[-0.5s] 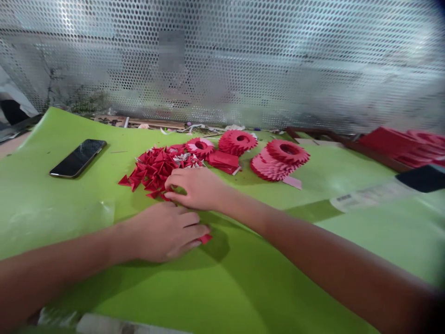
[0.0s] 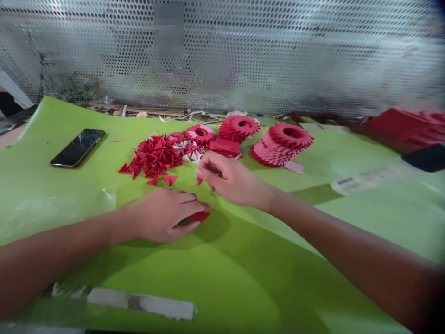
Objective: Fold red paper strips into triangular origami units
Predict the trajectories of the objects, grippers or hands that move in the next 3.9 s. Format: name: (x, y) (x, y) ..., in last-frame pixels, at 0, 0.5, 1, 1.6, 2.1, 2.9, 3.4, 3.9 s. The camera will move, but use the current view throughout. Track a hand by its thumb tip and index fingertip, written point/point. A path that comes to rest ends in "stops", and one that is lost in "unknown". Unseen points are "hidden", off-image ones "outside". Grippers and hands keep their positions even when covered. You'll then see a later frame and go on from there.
strip of joined red paper units: (199, 217) (195, 201) (195, 207) (210, 219) (217, 191) (223, 200) (208, 201) (200, 196)
red triangular paper unit: (200, 178) (222, 198) (224, 203) hidden hidden hidden hidden hidden
red triangular paper unit: hidden hidden hidden (184, 182) (190, 188) (201, 196) (198, 199) hidden
left hand: (197, 221)/(205, 211) (194, 198)/(204, 199) (208, 214)/(204, 214) (194, 187)/(193, 185) (192, 183)/(191, 184) (201, 196)/(203, 196) (203, 201)/(208, 203) (205, 201)/(207, 193)
right hand: (196, 172)/(203, 176) (213, 198)/(208, 192) (211, 203)/(200, 196) (213, 217)/(215, 222) (213, 195)/(221, 195) (218, 201)/(216, 201) (217, 202)/(214, 205) (214, 204)/(215, 196)

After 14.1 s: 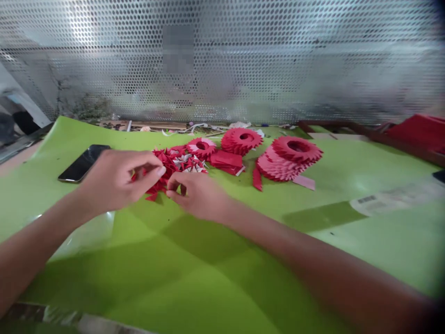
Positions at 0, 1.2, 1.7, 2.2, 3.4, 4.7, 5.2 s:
red triangular paper unit: hidden (171, 177) (177, 197) (177, 198) (188, 217) (192, 221) (192, 221)
red triangular paper unit: hidden (191, 210) (187, 234) (180, 282) (203, 210) (205, 219) (205, 218)
left hand: (154, 185)/(153, 179) (170, 179)/(179, 174) (179, 199)/(184, 194) (182, 203)/(184, 193) (193, 218)/(195, 220) (189, 220)/(183, 217) (185, 215)/(185, 215)
right hand: (172, 192)/(171, 194) (178, 212)/(189, 222) unknown

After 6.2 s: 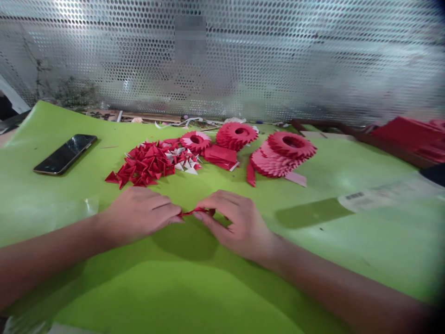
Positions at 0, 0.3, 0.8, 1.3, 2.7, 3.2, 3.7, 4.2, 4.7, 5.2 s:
red triangular paper unit: (182, 214) (182, 215) (185, 208) (188, 199) (199, 214) (193, 204) (194, 197) (197, 195) (196, 196) (191, 185)
red triangular paper unit: (199, 211) (199, 212) (194, 206) (196, 199) hidden hidden hidden hidden hidden hidden
red triangular paper unit: hidden hidden hidden hidden hidden (215, 180) (223, 193) (226, 192) (221, 187) (200, 179)
left hand: (181, 217)/(171, 213) (180, 215)/(172, 214) (184, 207)/(175, 213) (183, 203)/(173, 211) (197, 220)/(183, 226) (189, 206)/(177, 215) (194, 201)/(181, 212) (198, 198)/(186, 210) (195, 196)/(191, 208) (189, 187)/(187, 201)
right hand: (196, 211)/(195, 211) (195, 213)/(195, 212) (198, 206)/(193, 208) (195, 203)/(188, 200) (186, 169)/(178, 164) (207, 178)/(206, 187) (212, 191)/(209, 194) (216, 190)/(208, 192) (218, 187)/(209, 185) (197, 179)/(195, 184)

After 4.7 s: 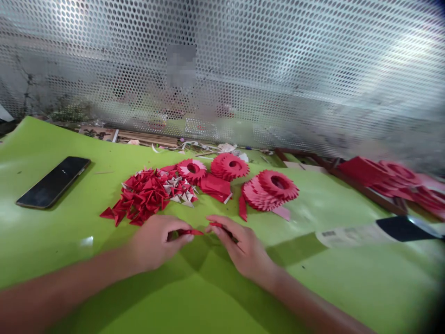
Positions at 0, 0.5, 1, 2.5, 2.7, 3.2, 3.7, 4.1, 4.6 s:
red triangular paper unit: (192, 232) (187, 220) (190, 220) (188, 221) stops
red triangular paper unit: (216, 225) (197, 216) (202, 215) (201, 223) stops
left hand: (191, 233)/(187, 244) (186, 223)/(182, 238) (184, 220)/(180, 240) (185, 223)/(186, 229) (184, 224)/(187, 229) (185, 222)/(188, 228) stops
right hand: (214, 226)/(205, 220) (194, 217)/(192, 221) (197, 216)/(196, 220) (202, 222)/(198, 222) stops

